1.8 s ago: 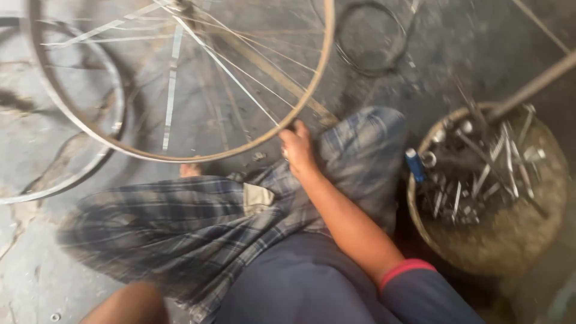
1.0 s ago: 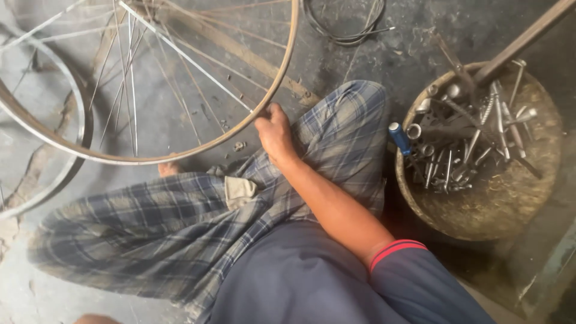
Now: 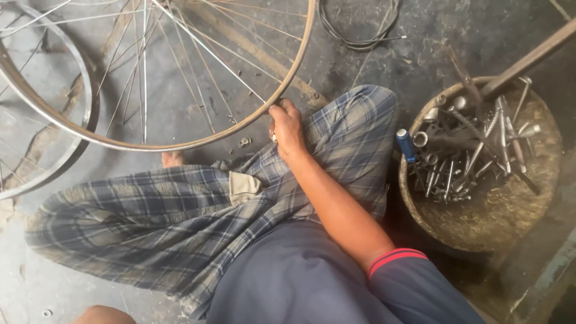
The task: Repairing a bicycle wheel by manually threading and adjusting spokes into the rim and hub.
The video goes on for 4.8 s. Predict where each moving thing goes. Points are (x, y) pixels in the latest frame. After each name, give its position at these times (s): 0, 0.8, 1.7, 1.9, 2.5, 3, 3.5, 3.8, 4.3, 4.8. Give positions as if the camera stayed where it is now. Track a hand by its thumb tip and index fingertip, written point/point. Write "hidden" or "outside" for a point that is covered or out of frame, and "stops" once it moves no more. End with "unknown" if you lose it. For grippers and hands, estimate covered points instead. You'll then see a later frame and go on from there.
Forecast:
rusty spoked bicycle wheel: (153, 11) (148, 13) (161, 15) (163, 18) (169, 22) (165, 16) outside outside stops
round metal spoke wrench: (274, 137) (273, 137) (282, 134) (283, 133) (284, 133) (285, 133) (287, 138) stops
left hand: (227, 293)/(229, 291) (237, 192)/(243, 204) (234, 120)/(247, 120) (232, 120)/(245, 121) (233, 117)/(250, 116) (233, 119)/(249, 118) (236, 123)/(252, 124) stops
right hand: (273, 107)/(269, 105) (269, 107)/(269, 103) (277, 108)/(281, 101) (276, 107)/(279, 102) (279, 103)/(282, 95) (282, 103)/(284, 95) (282, 107)/(284, 99) (283, 109)/(285, 100) (287, 110)/(289, 101) (284, 107)/(288, 102)

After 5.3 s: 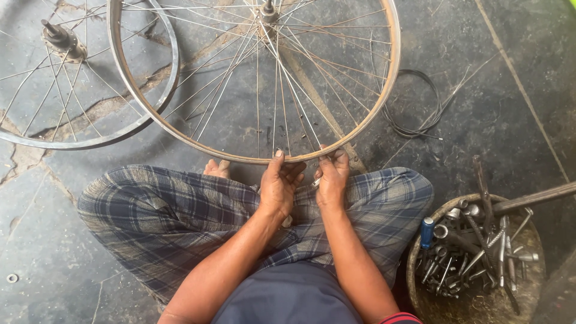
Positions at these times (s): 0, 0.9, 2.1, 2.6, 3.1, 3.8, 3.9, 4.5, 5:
rusty spoked bicycle wheel: (259, 29) (259, 29) (259, 28) (261, 28) (257, 22) (259, 12) (257, 10) (264, 20) (275, 23)
left hand: (278, 154)/(291, 159) (277, 155)/(290, 158) (279, 153)/(292, 156) (279, 152)/(293, 155) (228, 136)/(243, 135) (235, 127)/(238, 123) (238, 128)/(235, 123) (225, 132)/(211, 118) (237, 131)/(224, 115)
right hand: (321, 153)/(326, 148) (321, 155)/(323, 148) (321, 154)/(324, 147) (331, 155)/(333, 152) (296, 164)/(297, 161) (290, 184)/(284, 178) stops

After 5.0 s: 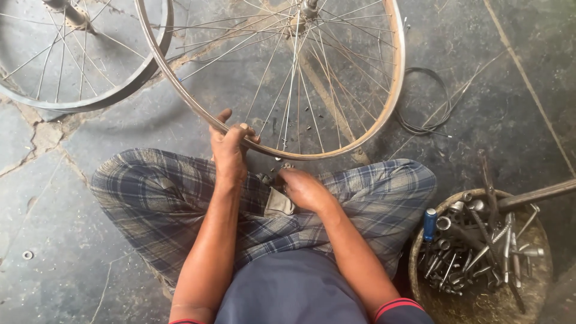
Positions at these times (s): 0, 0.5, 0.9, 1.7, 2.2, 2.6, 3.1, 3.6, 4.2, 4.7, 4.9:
rusty spoked bicycle wheel: (284, 22) (274, 30) (272, 28) (272, 31) (273, 31) (272, 32) (275, 32) (279, 30) (280, 29) (280, 22) (277, 22)
round metal spoke wrench: hidden (313, 164) (317, 150) (322, 129) (322, 129) (321, 132) (324, 132) (328, 133) (326, 134) stops
left hand: (240, 128)/(227, 111) (251, 138)/(240, 129) (250, 134)/(240, 126) (249, 132)/(239, 124) (249, 133)/(241, 124) stops
right hand: (289, 187)/(281, 176) (313, 158)/(306, 153) (323, 121)/(319, 113) (318, 122)/(319, 119) (315, 122)/(321, 123) (315, 125)/(325, 127) (324, 125)/(318, 125) (317, 132)/(323, 124) (321, 129)/(321, 126) (324, 120)/(328, 113) (329, 116)/(333, 110)

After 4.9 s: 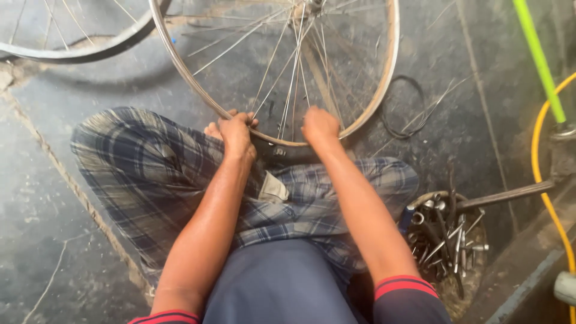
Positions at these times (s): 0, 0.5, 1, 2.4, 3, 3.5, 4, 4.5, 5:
rusty spoked bicycle wheel: (290, 16) (286, 15) (296, 5) (294, 1) (292, 11) (296, 16) (302, 13) (300, 20) (298, 27)
round metal spoke wrench: (312, 131) (311, 129) (331, 122) (316, 124) (291, 129) (287, 132) (290, 135) (293, 137) (307, 135)
left hand: (244, 116)/(233, 109) (244, 103)/(229, 93) (266, 108)/(257, 77) (249, 98)/(241, 75) (235, 79)/(184, 75) (291, 149)/(282, 142) (289, 143)/(284, 142) (293, 147)/(284, 146) (281, 99)/(276, 92)
right hand: (314, 119)/(317, 113) (308, 118)/(305, 112) (329, 106)/(327, 102) (298, 100)/(293, 95) (285, 102)/(284, 106) (287, 97)/(272, 108) (282, 114)/(278, 110) (293, 140)/(283, 127) (303, 129)/(306, 123)

